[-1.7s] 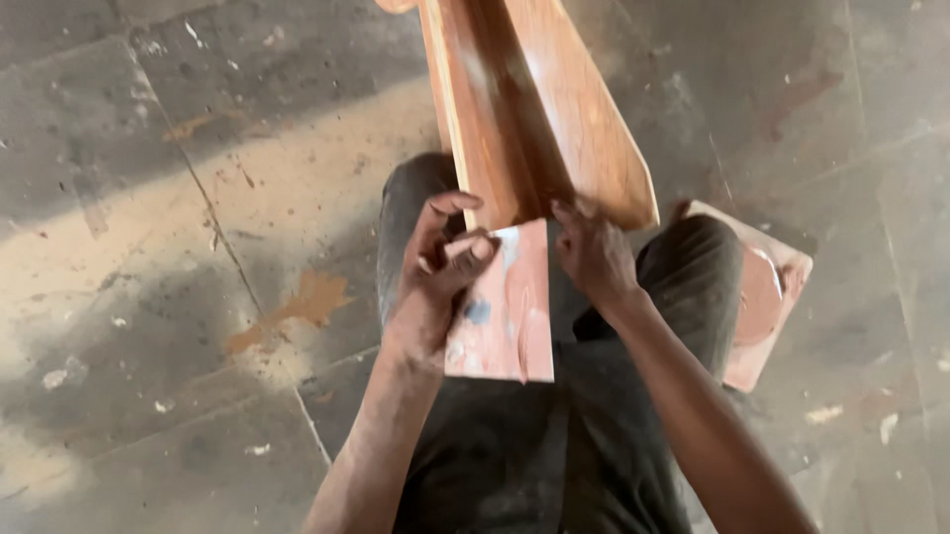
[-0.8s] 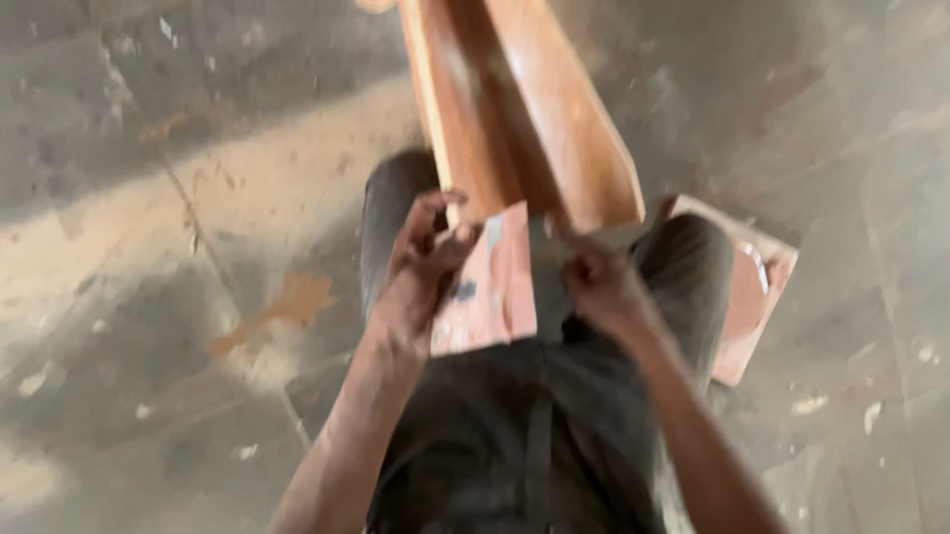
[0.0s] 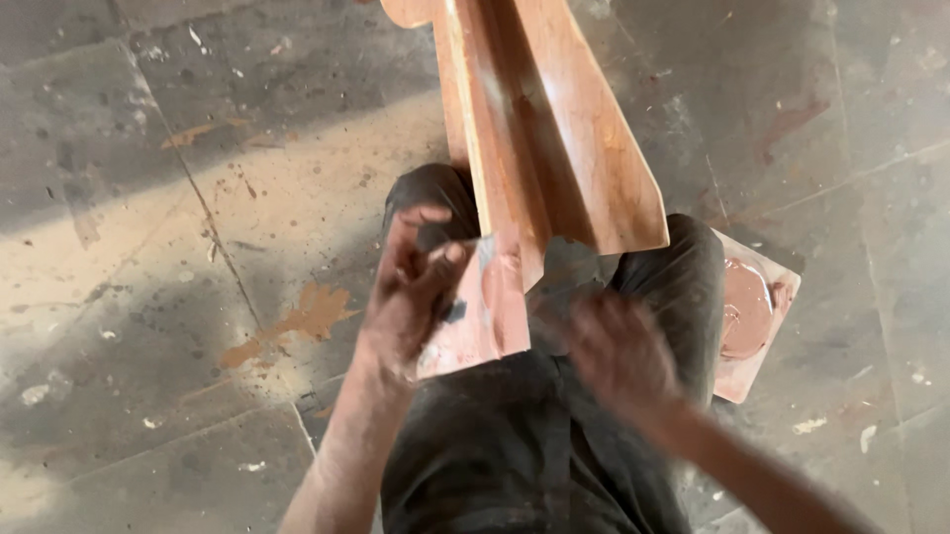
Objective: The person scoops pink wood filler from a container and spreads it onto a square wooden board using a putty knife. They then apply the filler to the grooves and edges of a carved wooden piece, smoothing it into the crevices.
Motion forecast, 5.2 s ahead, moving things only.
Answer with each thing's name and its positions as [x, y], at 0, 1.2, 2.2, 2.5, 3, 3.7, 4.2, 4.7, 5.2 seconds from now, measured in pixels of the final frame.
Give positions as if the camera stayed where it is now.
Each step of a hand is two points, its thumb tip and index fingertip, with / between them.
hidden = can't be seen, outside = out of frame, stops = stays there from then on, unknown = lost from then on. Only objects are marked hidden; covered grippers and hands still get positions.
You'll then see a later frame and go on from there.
square putty scraper smeared with pink filler: [478, 309] [490, 316] [429, 160] [421, 167] [349, 182] [339, 182] [310, 180] [327, 163] [350, 163]
carved wooden stand with flat top: [527, 96] [527, 96] [545, 37] [544, 52] outside [566, 26] [572, 17] outside [539, 57]
left hand: [465, 257]/[460, 223] [468, 260]/[461, 227] [385, 101]/[377, 73] [390, 107]/[377, 83] [311, 115]/[298, 84] [305, 113]/[286, 85] [261, 115]/[244, 89] [285, 96]/[267, 54] [312, 94]/[302, 60]
right hand: [588, 320]/[547, 287] [555, 335]/[554, 288] outside outside outside outside outside [388, 130]/[334, 48] outside

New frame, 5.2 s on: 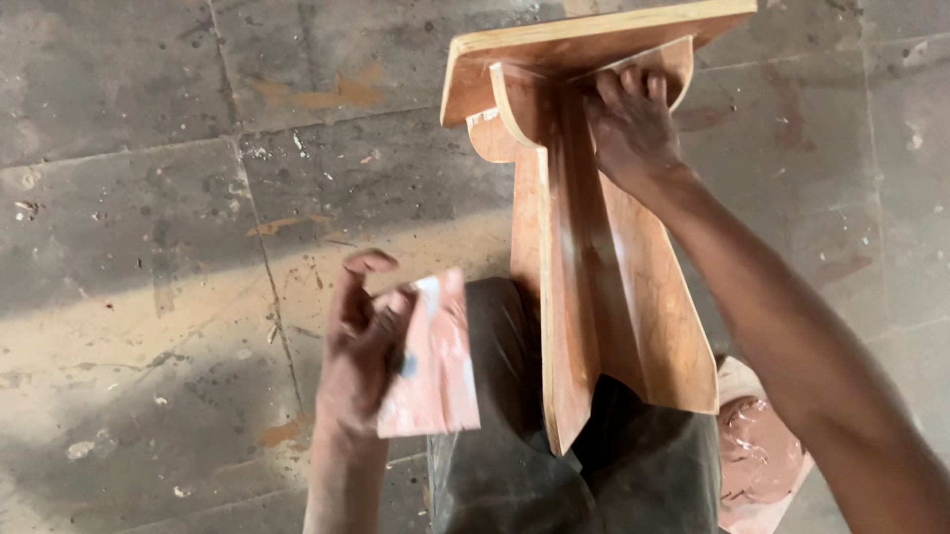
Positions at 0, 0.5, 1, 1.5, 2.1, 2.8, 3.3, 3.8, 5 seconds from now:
square putty scraper smeared with pink filler: [427, 359] [461, 369] [512, 367] [549, 416] [523, 385] [505, 406] [530, 421] [532, 416] [572, 365]
carved wooden stand with flat top: [586, 220] [575, 208] [587, 197] stops
left hand: [403, 296]/[398, 265] [442, 304]/[435, 284] [493, 309]/[487, 279] [561, 350]/[562, 316] [508, 318]/[512, 291] [514, 347]/[509, 325] [542, 365]/[540, 340] [550, 356]/[543, 328] [568, 300]/[558, 276]
right hand: [603, 129]/[593, 104] [576, 122]/[569, 114] [618, 317]/[597, 268] [626, 384]/[595, 347] [650, 118]/[604, 95] [685, 86]/[631, 56] [634, 98]/[585, 76] [757, 72]/[797, 83] [689, 274]/[677, 221]

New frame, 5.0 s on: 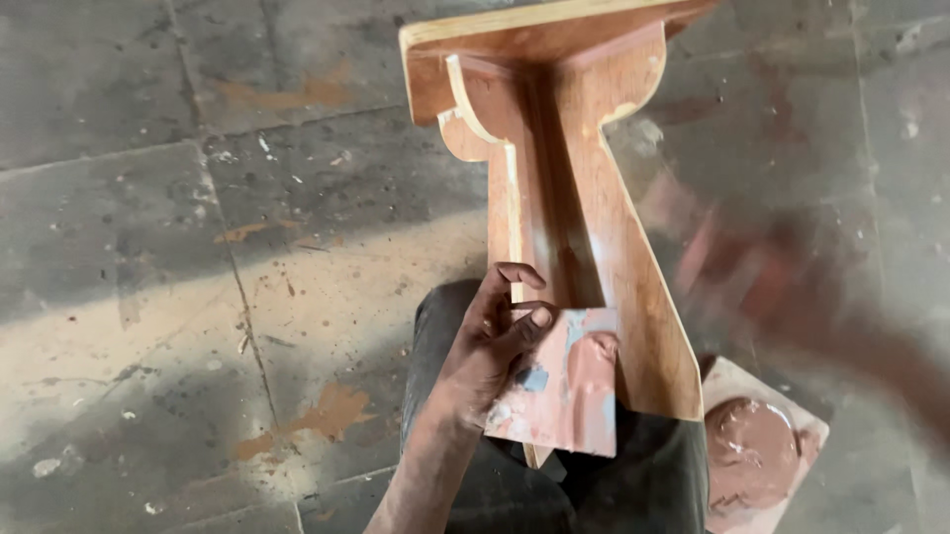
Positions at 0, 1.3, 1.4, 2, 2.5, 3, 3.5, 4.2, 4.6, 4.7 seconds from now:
square putty scraper smeared with pink filler: [558, 378] [493, 366] [493, 368] [528, 377] [531, 385] [497, 379] [471, 367] [472, 379] [463, 381] [479, 381]
carved wooden stand with flat top: [564, 215] [564, 215] [564, 215] [564, 215] [564, 215] [614, 220] [610, 226] [578, 225] [521, 259] [521, 259]
left hand: [553, 311]/[543, 286] [486, 290]/[466, 246] [489, 294]/[470, 250] [533, 300]/[525, 248] [521, 317]/[516, 272] [465, 321]/[453, 286] [438, 320]/[424, 287] [442, 327]/[427, 293] [441, 328]/[426, 296] [457, 327]/[442, 292]
right hand: [679, 280]/[666, 226] [571, 143]/[570, 128] [572, 185]/[579, 177] [629, 372]/[610, 306] [596, 407]/[589, 368] [581, 391]/[551, 369] [609, 183]/[581, 166] [640, 141]/[584, 120] [621, 133]/[573, 97] [592, 119]/[543, 82]

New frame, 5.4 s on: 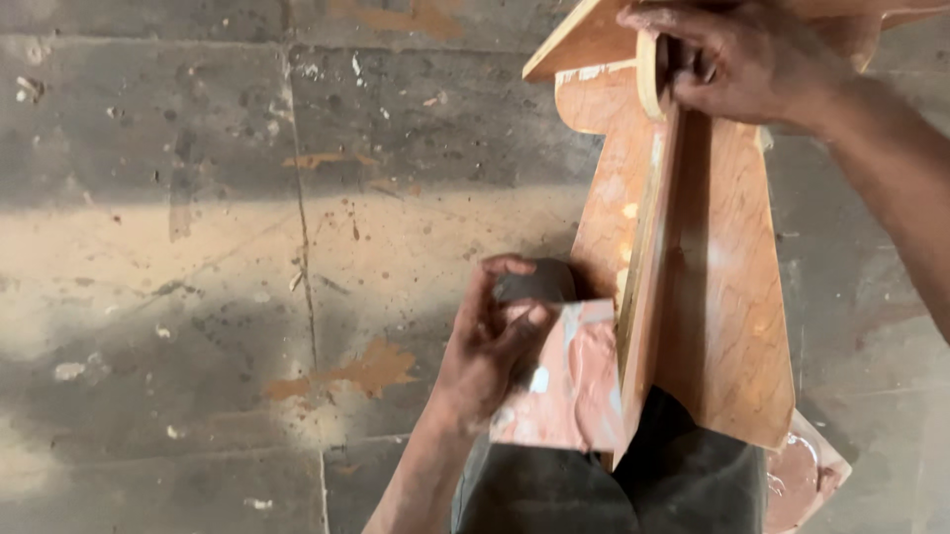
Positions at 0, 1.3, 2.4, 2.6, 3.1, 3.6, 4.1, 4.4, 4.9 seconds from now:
square putty scraper smeared with pink filler: [561, 375] [573, 381] [617, 386] [601, 388] [575, 381] [587, 399] [582, 394] stops
left hand: [542, 309]/[527, 271] [567, 307]/[557, 270] [611, 313]/[601, 273] [593, 317]/[584, 279] [571, 319]/[562, 281] [584, 332]/[573, 300] stops
right hand: [679, 84]/[631, 20] [735, 57]/[708, 21] [670, 83]/[631, 21] [679, 121]/[639, 74] [735, 95]/[673, 76] [685, 120]/[633, 92] [702, 97]/[634, 112] [721, 87]/[644, 92] [663, 155]/[626, 116]

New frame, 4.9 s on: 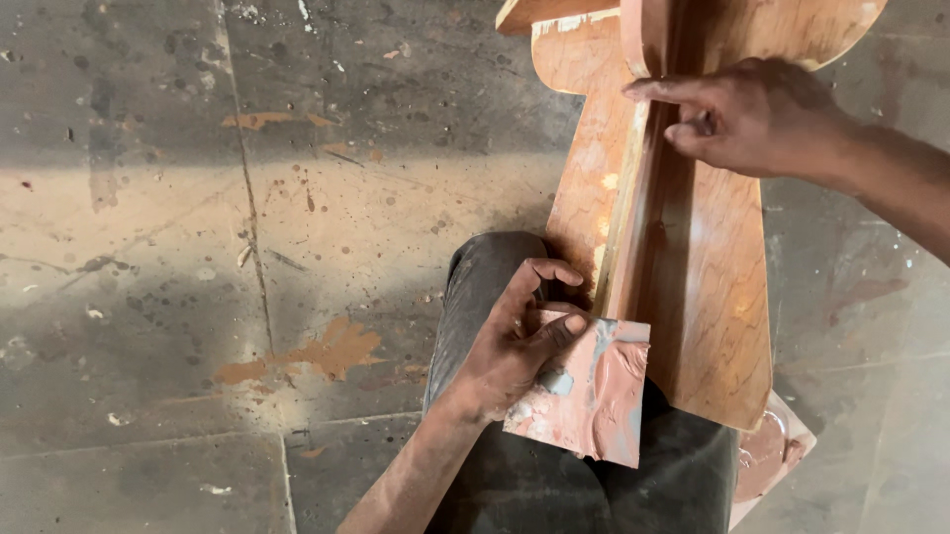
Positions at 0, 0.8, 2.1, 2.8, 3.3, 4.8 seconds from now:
square putty scraper smeared with pink filler: [582, 386] [579, 392] [528, 294] [531, 308] [540, 309] [558, 346]
left hand: [586, 322]/[578, 287] [584, 325]/[577, 290] [490, 245]/[475, 220] [504, 256]/[490, 235] [516, 261]/[501, 237] [540, 286]/[526, 256]
right hand: [682, 139]/[644, 93] [750, 93]/[696, 70] [715, 91]/[711, 29] [740, 75]/[681, 65] [688, 151]/[647, 95] [689, 131]/[652, 77]

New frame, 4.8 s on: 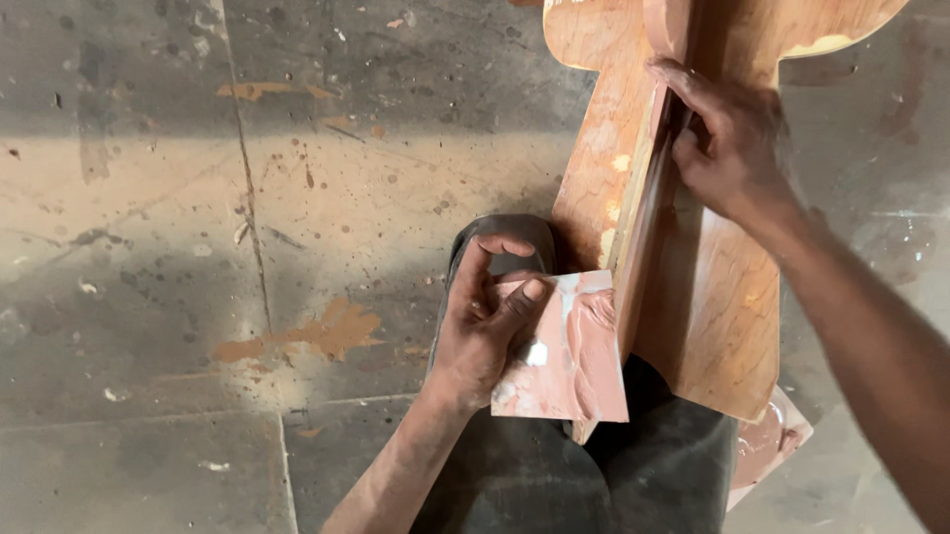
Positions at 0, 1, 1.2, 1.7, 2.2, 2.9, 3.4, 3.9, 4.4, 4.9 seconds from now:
square putty scraper smeared with pink filler: [558, 347] [485, 346] [506, 413] [509, 464] [511, 424] [512, 400] [514, 399] [523, 404] [494, 386] [515, 379]
carved wooden stand with flat top: [668, 141] [698, 132] [697, 123] [701, 91] [701, 91] [701, 91] [701, 91] [696, 141] [741, 197] [741, 197]
left hand: [541, 286]/[527, 255] [427, 291]/[406, 262] [451, 346]/[429, 307] [481, 373]/[469, 327] [481, 351]/[467, 313] [487, 331]/[466, 303] [490, 330]/[472, 307] [507, 342]/[494, 319] [461, 340]/[443, 319] [480, 325]/[457, 301]
right hand: [691, 134]/[655, 79] [665, 288]/[661, 237] [728, 117]/[685, 32] [744, 49]/outside [686, 202]/[652, 134] [676, 295]/[627, 239] [664, 287]/[621, 220] [621, 418]/[623, 378] [618, 418]/[597, 384] [648, 357]/[615, 326]

